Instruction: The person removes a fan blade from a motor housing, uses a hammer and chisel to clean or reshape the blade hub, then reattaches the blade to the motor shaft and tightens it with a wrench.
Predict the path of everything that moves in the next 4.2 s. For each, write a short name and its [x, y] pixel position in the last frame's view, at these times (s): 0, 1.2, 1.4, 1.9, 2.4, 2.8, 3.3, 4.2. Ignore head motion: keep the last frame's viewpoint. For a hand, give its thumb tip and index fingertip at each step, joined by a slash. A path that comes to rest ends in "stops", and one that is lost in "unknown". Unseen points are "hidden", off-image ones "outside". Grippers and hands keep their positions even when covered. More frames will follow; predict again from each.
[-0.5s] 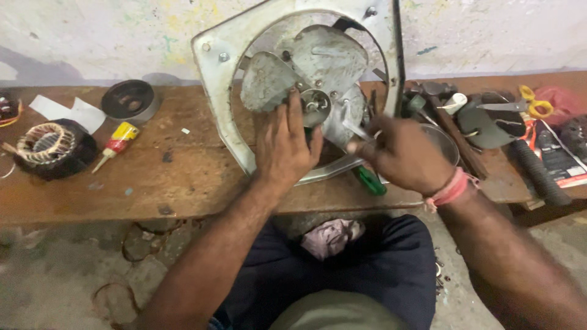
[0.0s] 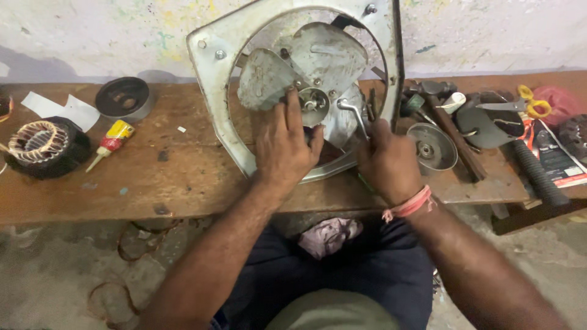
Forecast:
silver offset ring wrench: [366, 138] [345, 166] [344, 166] [339, 167] [339, 170] [372, 152] [336, 174] [346, 175]
right hand: [358, 139]/[368, 136] [342, 159]/[341, 138] [352, 173]/[337, 157] [333, 195]/[335, 175] [316, 192]/[336, 176] [364, 142]/[366, 159] [317, 194]/[331, 183] [323, 165]/[338, 161]

